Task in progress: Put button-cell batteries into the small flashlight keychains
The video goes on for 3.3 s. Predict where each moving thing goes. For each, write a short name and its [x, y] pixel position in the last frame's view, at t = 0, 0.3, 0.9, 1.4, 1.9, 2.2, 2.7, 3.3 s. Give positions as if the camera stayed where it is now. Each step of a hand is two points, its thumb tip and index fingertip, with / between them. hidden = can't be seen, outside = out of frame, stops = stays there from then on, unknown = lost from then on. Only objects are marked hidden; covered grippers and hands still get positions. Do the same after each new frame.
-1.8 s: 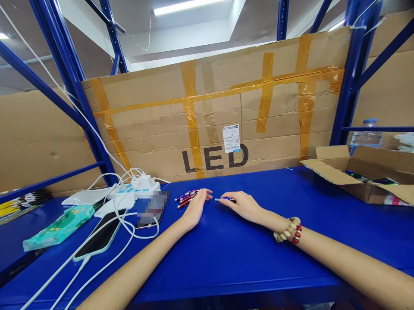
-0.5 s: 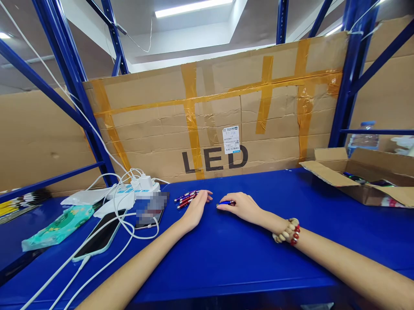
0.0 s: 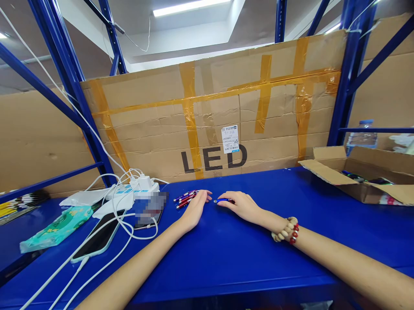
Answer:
blue flashlight keychain: [224, 200] [224, 200] [226, 197] [247, 186] [251, 188] stops
red flashlight keychain: hidden hidden hidden hidden [208, 202] [209, 200] [216, 203] [217, 203]
left hand: [205, 190]/[213, 195] [206, 191]/[213, 195] [196, 199]/[197, 196] [200, 202]/[203, 199] [206, 207]/[206, 197] [204, 207]/[210, 198] [216, 205]/[219, 203] [215, 205]/[217, 203]
right hand: [218, 202]/[216, 201] [218, 201]/[215, 202] [229, 195]/[223, 195] [254, 188]/[244, 186] [235, 192]/[225, 191] [226, 201]/[217, 201] [220, 207]/[217, 205] [221, 207]/[219, 205]

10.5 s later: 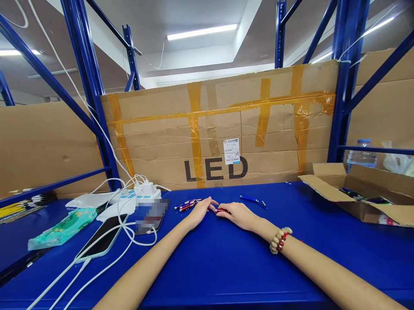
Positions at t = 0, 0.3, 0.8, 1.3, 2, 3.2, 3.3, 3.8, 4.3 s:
left hand: [212, 195]/[219, 204] [213, 195]/[220, 205] [212, 196]/[219, 205] [213, 195]/[219, 206] [197, 188]/[213, 198] [202, 190]/[214, 201] stops
right hand: [217, 213]/[216, 214] [217, 213]/[215, 215] [217, 212]/[214, 213] [217, 212]/[214, 214] [220, 205]/[219, 213] stops

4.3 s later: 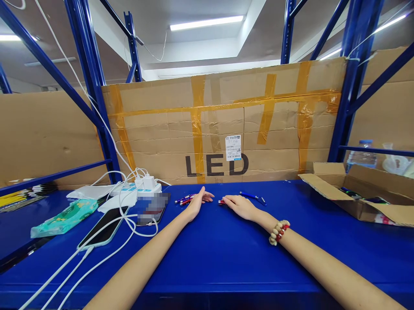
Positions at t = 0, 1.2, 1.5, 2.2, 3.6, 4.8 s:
red flashlight keychain: [224, 201] [242, 194] [242, 193] hidden [247, 197] [247, 197]
red flashlight keychain: [186, 202] [186, 202] [186, 202] [186, 202] [216, 203] [210, 210]
left hand: [204, 185]/[215, 197] [209, 201]/[208, 200] [208, 201]/[204, 198] [214, 204]/[218, 203] [216, 204]/[218, 199] unknown
right hand: [223, 198]/[222, 207] [248, 195]/[243, 194] [249, 196]/[241, 194] [240, 198]/[232, 197] [218, 213]/[214, 207] [216, 209]/[216, 210]

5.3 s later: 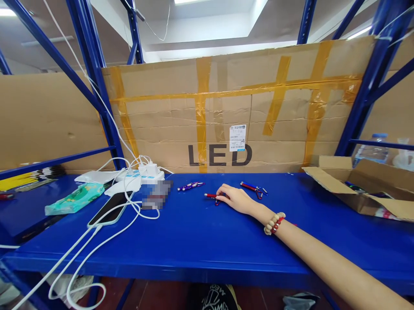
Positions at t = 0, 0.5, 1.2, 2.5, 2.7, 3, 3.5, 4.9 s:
red flashlight keychain: [212, 196] [213, 192] [221, 181] [222, 191] stops
right hand: [217, 196]/[218, 197] [218, 195]/[219, 195] [227, 179]/[226, 185] [219, 192]/[218, 195] [220, 192]/[218, 196] [219, 194]/[219, 197] [219, 193]/[221, 198] [219, 189]/[227, 200]

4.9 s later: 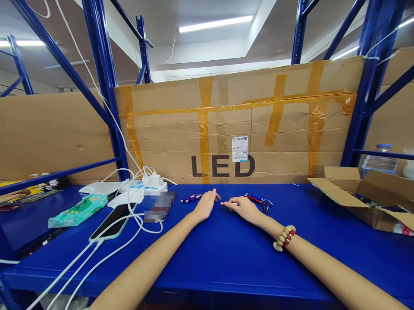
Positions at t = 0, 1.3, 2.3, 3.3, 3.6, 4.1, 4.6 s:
right hand: [223, 201]/[232, 212] [224, 201]/[225, 209] [225, 200]/[226, 209] [223, 201]/[224, 208] [225, 199]/[226, 207] [224, 200]/[227, 207] [224, 198]/[231, 208]

